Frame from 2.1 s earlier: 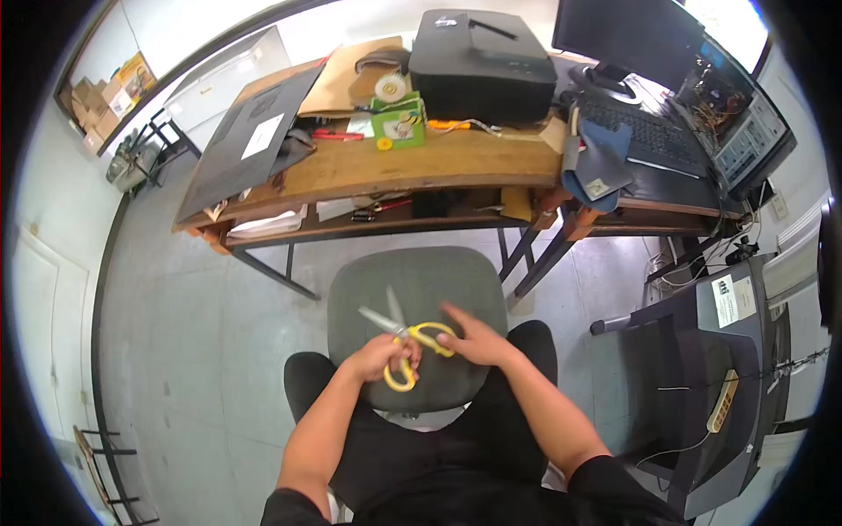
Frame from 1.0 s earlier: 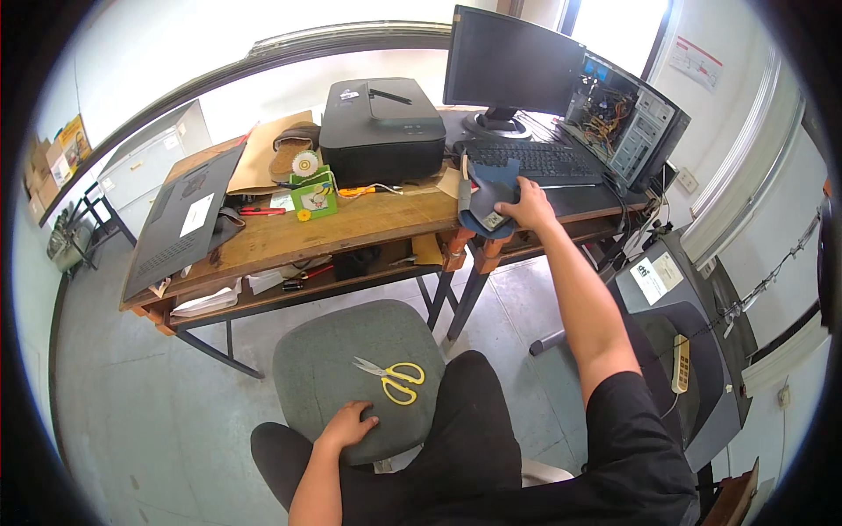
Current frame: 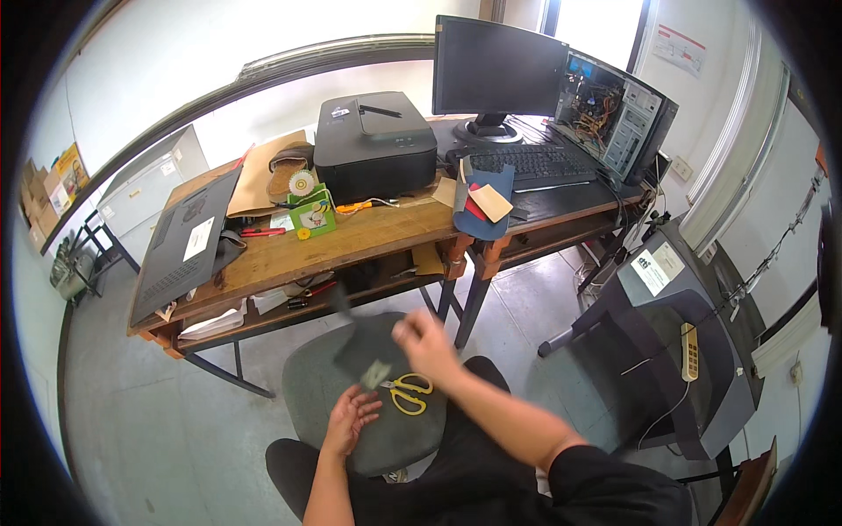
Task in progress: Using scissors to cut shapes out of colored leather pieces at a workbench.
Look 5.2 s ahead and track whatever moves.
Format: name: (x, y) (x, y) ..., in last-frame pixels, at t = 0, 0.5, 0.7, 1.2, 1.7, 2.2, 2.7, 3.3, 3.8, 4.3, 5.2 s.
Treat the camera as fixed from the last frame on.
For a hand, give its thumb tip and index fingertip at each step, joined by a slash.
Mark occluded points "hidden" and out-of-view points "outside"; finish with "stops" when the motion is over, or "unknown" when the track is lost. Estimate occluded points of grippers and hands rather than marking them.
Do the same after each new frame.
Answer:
dark green leather piece: (371, 347) (370, 417) (361, 421) (363, 420) (352, 391) (340, 396) (347, 410) stops
red leather square: (474, 205) (474, 205) (470, 203) (488, 178) (376, 307) (358, 408) (357, 406) (350, 403) (362, 395) (363, 392) (252, 288)
tan leather piece with a thin tail: (487, 200) (483, 201) (477, 204) (503, 172) (412, 289) (381, 400) (402, 349) stops
left hand: (356, 404)/(363, 388) (354, 426)/(344, 421) (349, 428)/(337, 421) (340, 423)/(331, 409) (338, 403)/(333, 391) (346, 408)/(342, 401) (345, 408)/(327, 392) (348, 401)/(340, 396) (350, 400)/(353, 392) (344, 396)/(353, 390) (227, 298)/(231, 296)
right hand: (398, 329)/(408, 329) (489, 192)/(501, 175) (469, 217)/(489, 187) (502, 165)/(513, 149) (416, 271)/(425, 254) (381, 391)/(385, 381) (402, 339)/(396, 326) (391, 404)/(389, 386) (381, 394)/(376, 389) (381, 395)/(371, 372) (320, 277)/(310, 252)

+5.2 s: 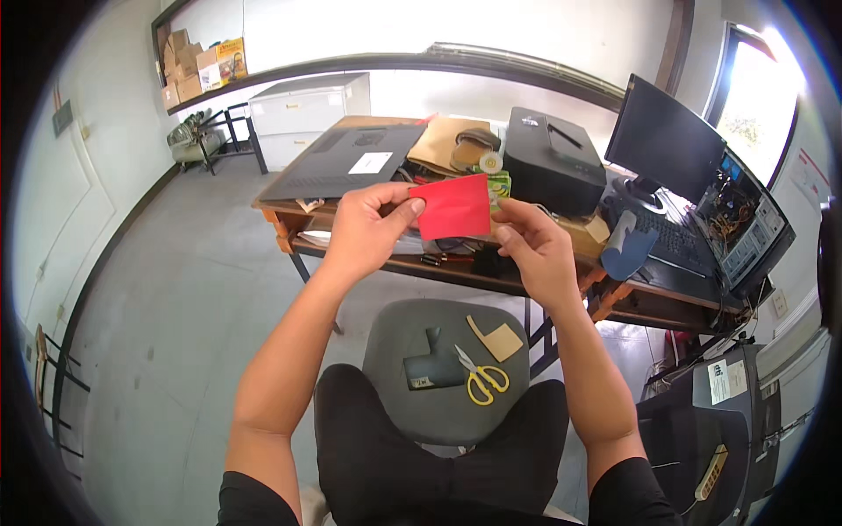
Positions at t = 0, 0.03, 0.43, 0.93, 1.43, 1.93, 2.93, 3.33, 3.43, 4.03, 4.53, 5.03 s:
yellow-handled scissors: (476, 373) (476, 373) (476, 373) (476, 373) (476, 373) (476, 373) (476, 373) (473, 369) (473, 371) (474, 371) (482, 341) (491, 338)
red leather square: (453, 206) (454, 200) (472, 140) (438, 135) (445, 158) (426, 200) (402, 244) (387, 260) (386, 261) (407, 279) (432, 295) (448, 301)
left hand: (418, 205)/(419, 206) (420, 196)/(420, 198) (429, 121)/(431, 120) (410, 141)/(409, 137) (427, 182)/(424, 172) (420, 198)/(437, 196) (408, 266)/(411, 240) (385, 253)/(398, 249) (385, 253)/(397, 250) (408, 271)/(416, 269) (438, 291)/(442, 286) (453, 299)/(458, 295)
right hand: (506, 230)/(504, 208) (503, 221)/(501, 200) (505, 164)/(501, 156) (509, 162)/(498, 153) (485, 173)/(478, 163) (466, 427)/(447, 406) (485, 388)/(491, 364) (484, 396)/(493, 378) (485, 393)/(493, 378) (464, 394)/(470, 387) (473, 381)/(463, 358) (470, 386)/(462, 364)

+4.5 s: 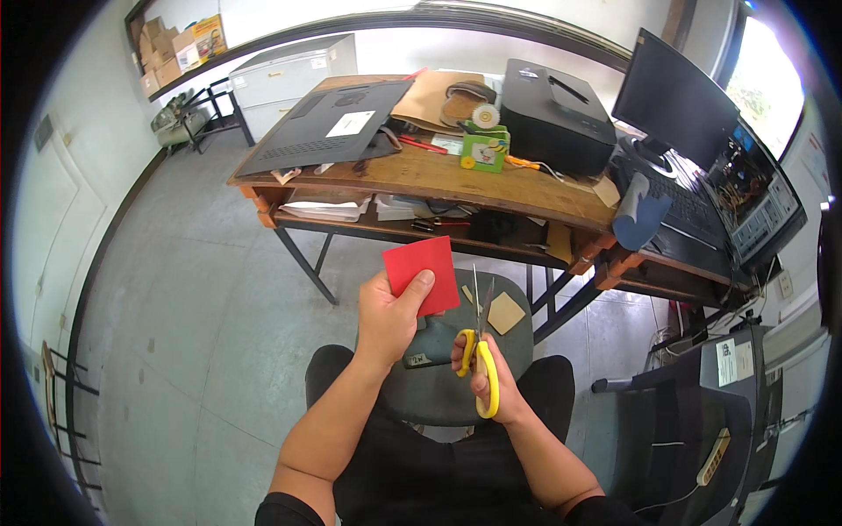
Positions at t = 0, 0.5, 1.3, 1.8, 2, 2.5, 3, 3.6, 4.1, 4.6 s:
yellow-handled scissors: (479, 343) (507, 343) (527, 343) (534, 336) (533, 337) (534, 333) (536, 333) (560, 337) stops
red leather square: (422, 276) (440, 284) (448, 289) (450, 289) (451, 290) (452, 289) (454, 292) (462, 305) (464, 314) (466, 322)
left hand: (428, 272)/(433, 265) (445, 282)/(451, 276) (456, 288)/(462, 281) (454, 287)/(460, 278) (456, 287)/(462, 280) (457, 287)/(464, 280) (463, 293)/(467, 285) (471, 306)/(475, 298) unknown
right hand: (471, 373)/(460, 342) (468, 382)/(460, 351) (463, 371)/(466, 351) (465, 366)/(468, 352) (467, 364)/(469, 352) (463, 363)/(472, 354) (465, 364)/(470, 355) (474, 366)/(477, 354) stops

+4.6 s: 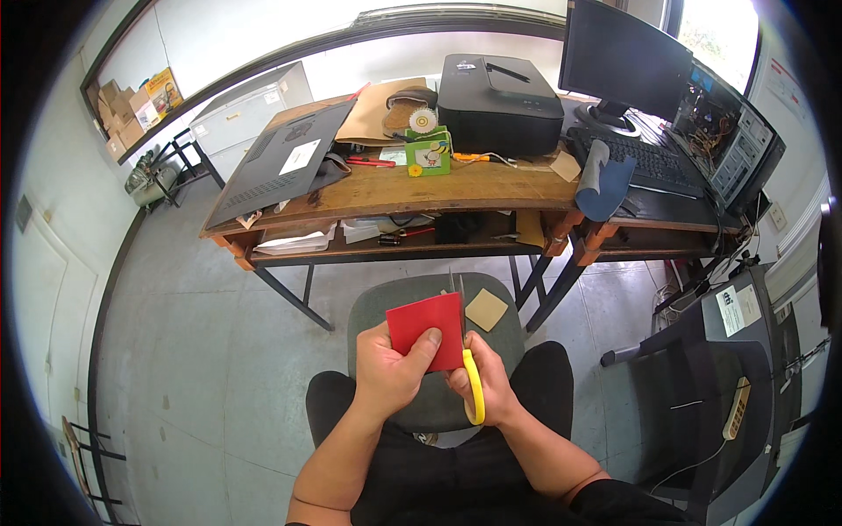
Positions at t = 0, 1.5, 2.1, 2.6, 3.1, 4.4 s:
yellow-handled scissors: (466, 348) (469, 352) (484, 333) (463, 356) (463, 327) (465, 334)
red leather square: (426, 333) (428, 350) (435, 365) (398, 319) (402, 312) (399, 326)
left hand: (434, 331)/(437, 320) (439, 351)/(445, 342) (440, 361)/(446, 350) (376, 318)/(402, 312) (365, 303)/(403, 298) (381, 319)/(383, 313)
right hand: (447, 373)/(452, 361) (445, 386)/(455, 367) (461, 356)/(464, 352) (450, 369)/(463, 357) (440, 351)/(452, 334) (459, 356)/(474, 340)

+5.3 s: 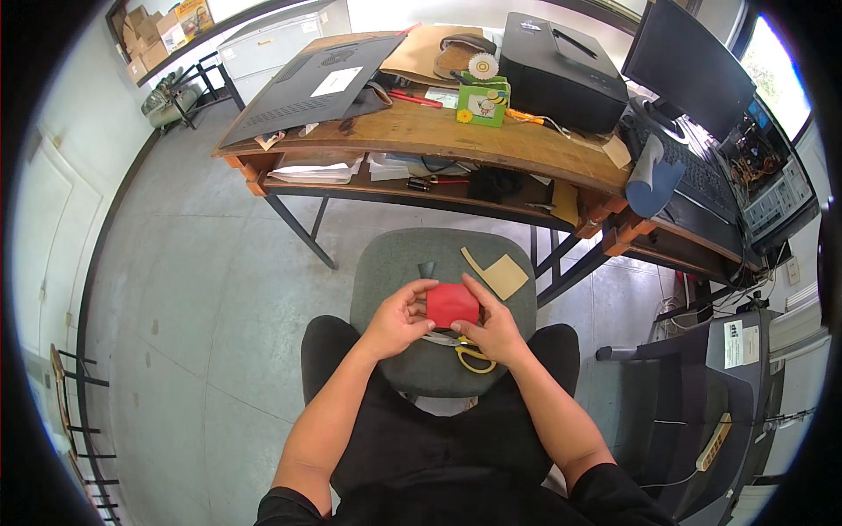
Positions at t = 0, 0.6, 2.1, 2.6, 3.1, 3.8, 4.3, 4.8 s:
red leather square: (451, 305) (462, 304) (463, 301) (458, 302) (459, 300) (441, 286) (445, 287) (440, 280)
right hand: (453, 326)/(464, 280) (468, 337)/(483, 268) (480, 320)/(496, 259) (471, 327)/(479, 279) (474, 321)/(490, 258) (495, 288)/(486, 262) (475, 270)/(469, 255) (497, 264)/(483, 255)

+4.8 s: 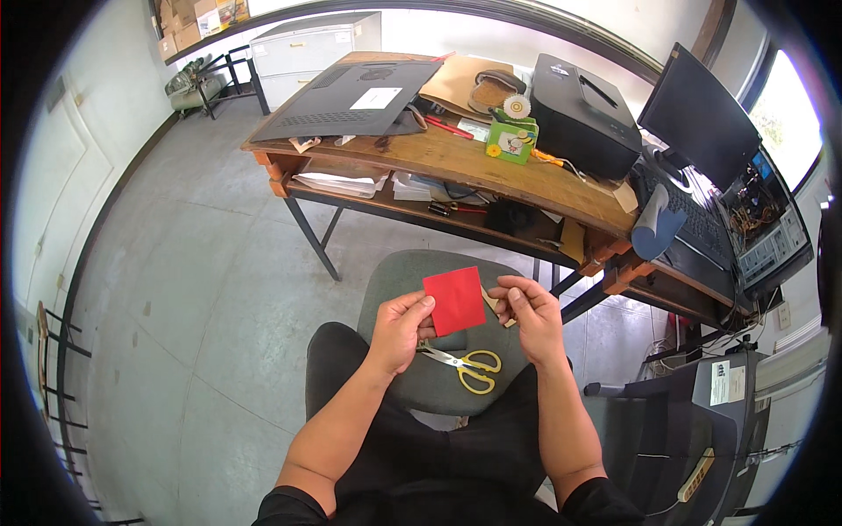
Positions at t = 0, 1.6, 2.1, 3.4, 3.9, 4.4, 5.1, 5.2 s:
dark green leather piece: (449, 339) (433, 316) (439, 314) (448, 318) stops
red leather square: (455, 300) (441, 332) (441, 331) (548, 247) (546, 254) (545, 260) (554, 252) (558, 246)
left hand: (427, 298)/(442, 293) (413, 335)/(414, 318) (420, 339)/(420, 310) (420, 371)/(411, 318) (421, 373)/(412, 319) unknown
right hand: (512, 290)/(500, 280) (448, 318)/(444, 314) (455, 341)/(458, 311) (504, 315)/(510, 307) (543, 244)/(563, 232) (544, 251)/(558, 243) (567, 243)/(570, 238) (569, 239)/(571, 235)

